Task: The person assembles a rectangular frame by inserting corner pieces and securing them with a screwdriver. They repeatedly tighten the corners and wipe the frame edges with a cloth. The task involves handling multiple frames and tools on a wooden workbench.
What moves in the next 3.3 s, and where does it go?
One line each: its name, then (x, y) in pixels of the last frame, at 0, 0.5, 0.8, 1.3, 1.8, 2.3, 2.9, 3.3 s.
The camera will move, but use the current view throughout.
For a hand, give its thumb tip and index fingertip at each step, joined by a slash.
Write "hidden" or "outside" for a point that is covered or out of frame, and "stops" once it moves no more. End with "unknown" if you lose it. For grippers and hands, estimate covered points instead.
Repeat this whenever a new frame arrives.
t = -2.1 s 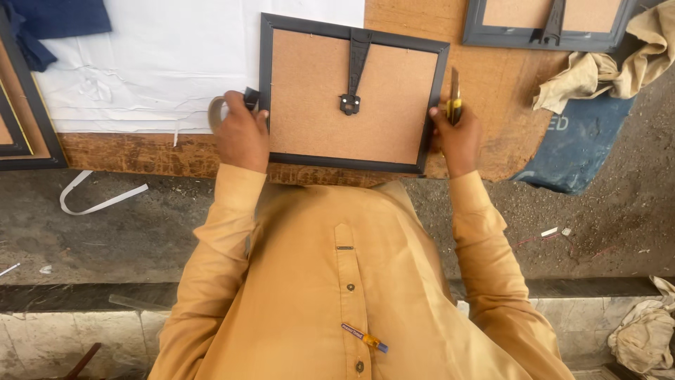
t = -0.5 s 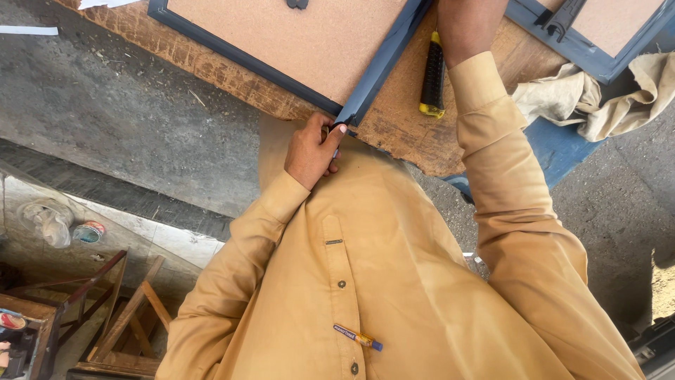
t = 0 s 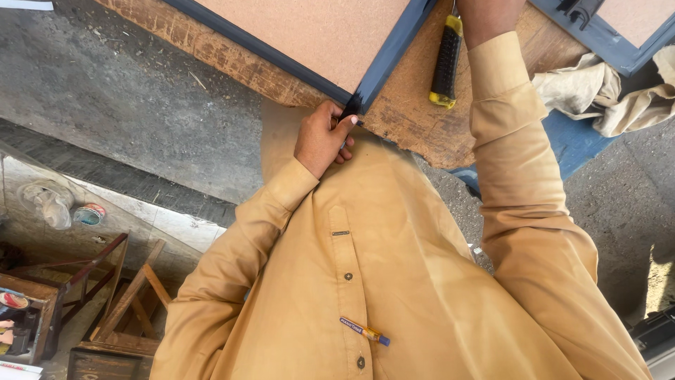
roll of black tape: (340, 127) (344, 142) (342, 140) (339, 141) (344, 145) (340, 137) stops
yellow and black utility knife: (447, 57) (447, 57) (447, 57) (447, 57) (447, 57) (447, 57) (444, 64) (369, 131)
beige cloth rag: (603, 91) (603, 91) (614, 90) (391, 40) (390, 71) (390, 96) (530, 73) (530, 73)
left hand: (354, 118)/(347, 121) (358, 112)/(346, 125) (358, 111)/(347, 122) (346, 113)/(341, 111) (361, 114)/(345, 122) (350, 110)/(344, 114) (346, 106)/(344, 114) (346, 105)/(346, 111)

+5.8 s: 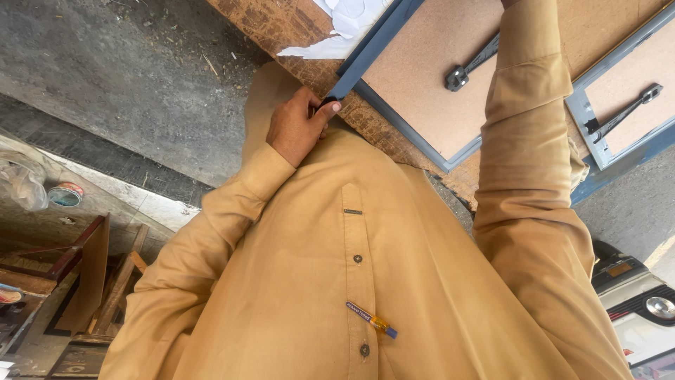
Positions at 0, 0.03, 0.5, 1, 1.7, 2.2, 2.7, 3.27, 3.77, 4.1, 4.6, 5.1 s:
roll of black tape: (319, 110) (318, 110) (311, 102) hidden hidden hidden hidden (315, 98) (322, 95) (323, 91) (324, 84) (322, 100)
yellow and black utility knife: hidden hidden hidden hidden hidden (511, 12) (511, 12) (463, 44) (424, 69) (400, 85) (367, 95) (392, 97)
beige cloth rag: (577, 167) (577, 167) (577, 167) (577, 167) (440, 67) (424, 43) (408, 18) (494, 70) (533, 138) stops
left hand: (336, 105)/(318, 114) (336, 105)/(317, 115) (337, 93)/(314, 115) (341, 83)/(308, 105) (335, 78)/(311, 96) (340, 85)/(312, 102) (341, 85)/(302, 105) (334, 99)/(314, 107) (327, 89)/(316, 103) (339, 74)/(317, 92) (337, 78)/(315, 96) (327, 100)/(320, 108)

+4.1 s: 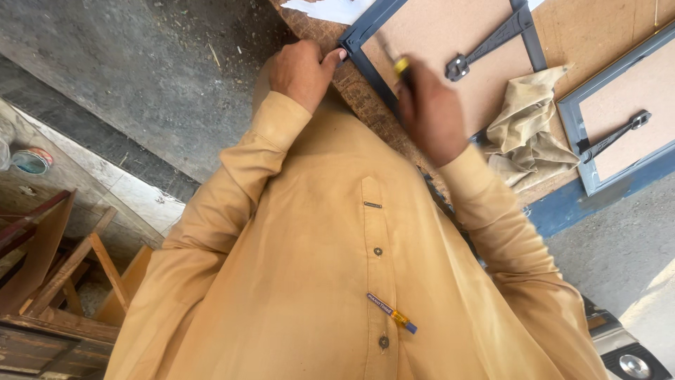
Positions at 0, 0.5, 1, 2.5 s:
black picture frame with brown backing and stand: (445, 55) (445, 55) (445, 55) (457, 69)
yellow and black utility knife: (402, 68) (368, 74) (392, 81) (515, 125)
left hand: (342, 54)/(318, 71) (340, 57)/(316, 73) (327, 70)/(319, 79) (414, 12)/(413, 5)
right hand: (408, 79)/(414, 47) (376, 98)/(380, 56) (397, 100)/(398, 65) (493, 126)/(505, 135)

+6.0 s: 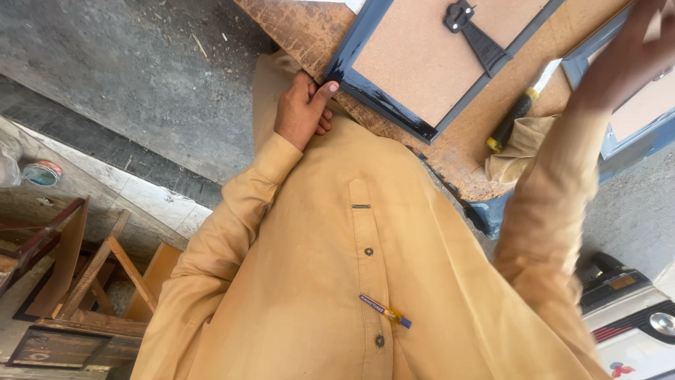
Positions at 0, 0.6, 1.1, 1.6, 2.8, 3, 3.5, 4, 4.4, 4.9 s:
black picture frame with brown backing and stand: (435, 37) (435, 37) (435, 37) (435, 37) (435, 37) (435, 37) (435, 37) (435, 37) (435, 37) (415, 60)
roll of black tape: hidden hidden hidden hidden (312, 95) (317, 97) (320, 95) (322, 103) (320, 109) (319, 112)
yellow and black utility knife: (518, 110) (518, 110) (518, 110) (518, 110) (433, 137) (399, 121) (371, 111) (372, 115) (395, 67) (459, 54)
beige cloth rag: (519, 150) (557, 115) outside hidden (533, 68) stops
left hand: (334, 84)/(313, 98) (327, 82)/(308, 92) (333, 89)/(315, 100) (330, 90)/(316, 96) (324, 82)/(315, 81) (324, 86)/(317, 82) (326, 84)/(320, 82) (325, 81)/(319, 84) (322, 91)/(317, 94) (318, 85)/(312, 85)

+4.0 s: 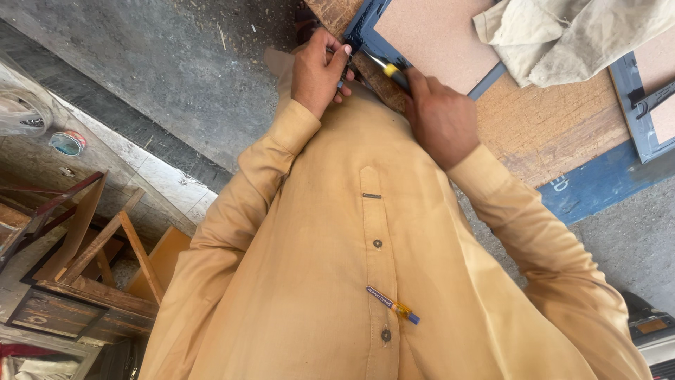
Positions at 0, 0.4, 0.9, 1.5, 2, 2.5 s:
black picture frame with brown backing and stand: (443, 30) (443, 30) (442, 34) (442, 24) (413, 12) (413, 12)
roll of black tape: (342, 72) (339, 76) (338, 81) (323, 38) (313, 14) (364, 75)
yellow and black utility knife: (393, 73) (421, 25) (490, 19) (564, 13) (578, 52) (572, 68)
left hand: (347, 48)/(341, 52) (343, 56)/(338, 60) (340, 51)/(334, 52) (311, 12)/(312, 5) outside (373, 73)/(371, 66)
right hand: (406, 99)/(412, 72) (419, 48)/(432, 34) (548, 5)/outside (543, 10)/(561, 1) (552, 59)/(596, 60) (454, 28)/(500, 3)

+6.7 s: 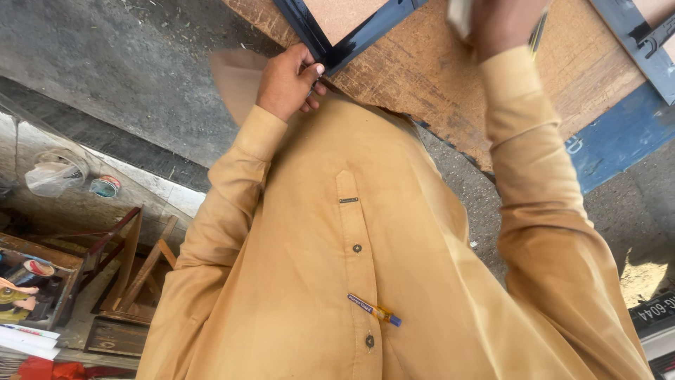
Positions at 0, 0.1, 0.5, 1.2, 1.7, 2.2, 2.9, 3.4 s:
roll of black tape: (314, 84) (315, 84) (307, 75) (321, 81) (324, 76) (328, 78) (316, 74) (285, 40)
yellow and black utility knife: (538, 34) (538, 34) (538, 34) (511, 16) (358, 84) (350, 87) hidden hidden
beige cloth rag: hidden (413, 9) (351, 62) (587, 49) stops
left hand: (319, 67)/(315, 71) (318, 68)/(315, 71) (321, 75)/(314, 71) (324, 68)/(324, 68) (323, 68)/(322, 73) (326, 66)/(324, 72) (318, 66)/(317, 72) (292, 32)/(276, 21)

